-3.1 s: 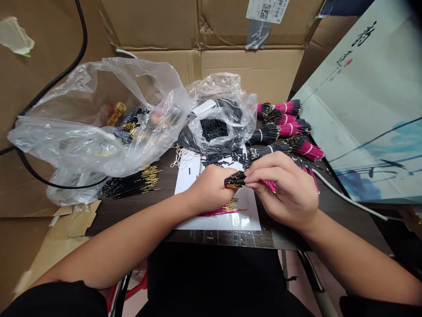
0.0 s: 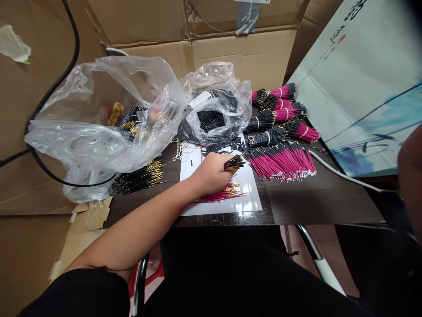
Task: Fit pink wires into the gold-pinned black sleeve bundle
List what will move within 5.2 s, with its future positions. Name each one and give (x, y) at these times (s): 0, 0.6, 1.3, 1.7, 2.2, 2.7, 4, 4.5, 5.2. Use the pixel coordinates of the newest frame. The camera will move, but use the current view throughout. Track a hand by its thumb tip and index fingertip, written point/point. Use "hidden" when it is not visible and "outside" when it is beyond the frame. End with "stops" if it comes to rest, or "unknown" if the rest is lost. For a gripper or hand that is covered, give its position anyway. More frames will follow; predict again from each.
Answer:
bundle of pink wires with black sleeves and gold pins: (233, 164) (233, 164) (235, 166) (238, 173) (236, 174) (233, 169) (230, 164) stops
left hand: (234, 168)/(227, 174) (233, 169)/(227, 175) (232, 171)/(227, 176) (233, 176)/(230, 182) (233, 178)/(228, 182) (232, 172)/(226, 177) (228, 167)/(227, 169) (230, 165)/(228, 166) (229, 164)/(228, 166)

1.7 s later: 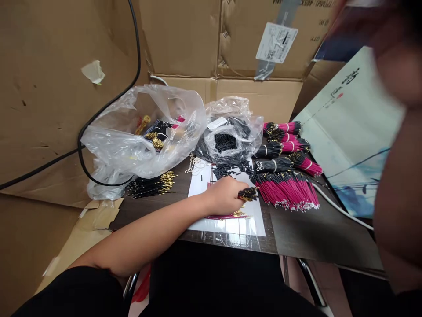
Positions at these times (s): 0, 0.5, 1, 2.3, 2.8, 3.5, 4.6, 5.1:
bundle of pink wires with black sleeves and gold pins: (247, 194) (246, 195) (243, 190) (241, 185) (241, 184) (241, 183) (242, 183) (241, 187)
left hand: (242, 196)/(239, 202) (242, 198)/(238, 202) (242, 193)/(236, 197) (239, 187)/(238, 189) (241, 185)/(238, 186) (239, 185)/(238, 186) (240, 186)/(239, 188) (241, 188)/(241, 191)

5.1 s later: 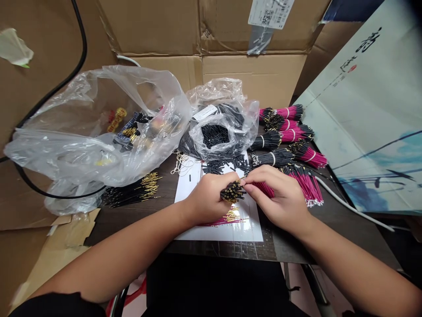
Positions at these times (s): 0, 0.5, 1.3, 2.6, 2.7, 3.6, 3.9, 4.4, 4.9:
right hand: (249, 189)/(244, 184) (255, 201)/(256, 195) (256, 199)/(251, 192) (259, 199)/(251, 193) (258, 200)/(250, 194) (256, 198)/(251, 194) (258, 199)/(252, 193) (256, 199)/(251, 194) (255, 200)/(248, 193)

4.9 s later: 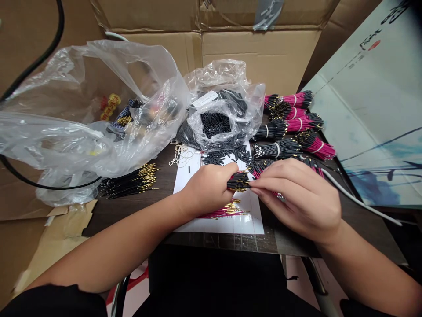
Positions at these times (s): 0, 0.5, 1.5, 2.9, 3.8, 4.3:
right hand: (257, 192)/(250, 185) (252, 198)/(247, 179) (233, 207)/(228, 212) (237, 193)/(235, 189) (236, 199)/(244, 187) (237, 190)/(248, 170)

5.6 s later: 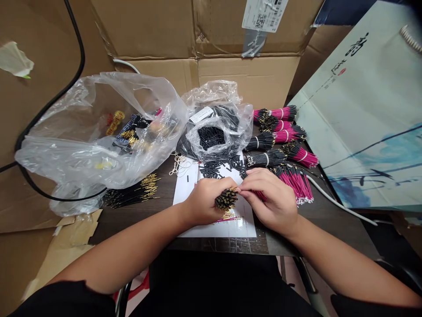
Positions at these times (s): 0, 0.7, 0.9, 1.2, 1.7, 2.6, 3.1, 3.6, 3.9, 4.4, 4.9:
bundle of pink wires with black sleeves and gold pins: (226, 199) (230, 208) (233, 208) (233, 209) (237, 213) (241, 203) (233, 189) (234, 189) (233, 191) stops
single wire with black sleeve: (236, 189) (241, 187) (247, 198) (250, 200) (247, 193) (253, 180) (257, 174) (244, 186) hidden hidden hidden
left hand: (234, 198)/(234, 197) (238, 197)/(236, 193) (238, 196)/(239, 189) (238, 197)/(240, 187) (238, 201)/(248, 180) (236, 190)/(249, 172) (232, 190)/(233, 190) (249, 198)/(229, 205) (247, 201)/(228, 203) (242, 200)/(227, 205) (241, 202)/(228, 205)
right hand: (244, 195)/(241, 190) (251, 194)/(248, 189) (254, 202)/(254, 198) (255, 204)/(256, 201) (252, 195)/(248, 194) (243, 180)/(240, 185) (264, 175)/(262, 172) (249, 195)/(248, 190) (246, 192)/(243, 189) (245, 192)/(242, 190) (245, 198)/(234, 190)

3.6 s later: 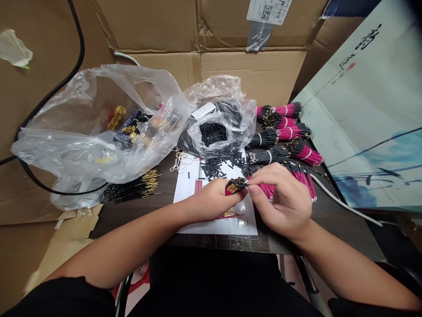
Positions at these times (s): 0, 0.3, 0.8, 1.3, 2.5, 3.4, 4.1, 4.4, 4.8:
bundle of pink wires with black sleeves and gold pins: (235, 185) (235, 187) (235, 189) (233, 190) hidden (219, 176) stops
left hand: (251, 194)/(230, 201) (249, 198)/(229, 200) (244, 196)/(229, 201) (243, 198)/(229, 202) unknown
right hand: (251, 191)/(250, 186) (248, 188)/(245, 185) (247, 188)/(244, 186) (246, 194)/(236, 186) (230, 163)/(229, 168) (234, 184)/(222, 174) (233, 186)/(217, 166) stops

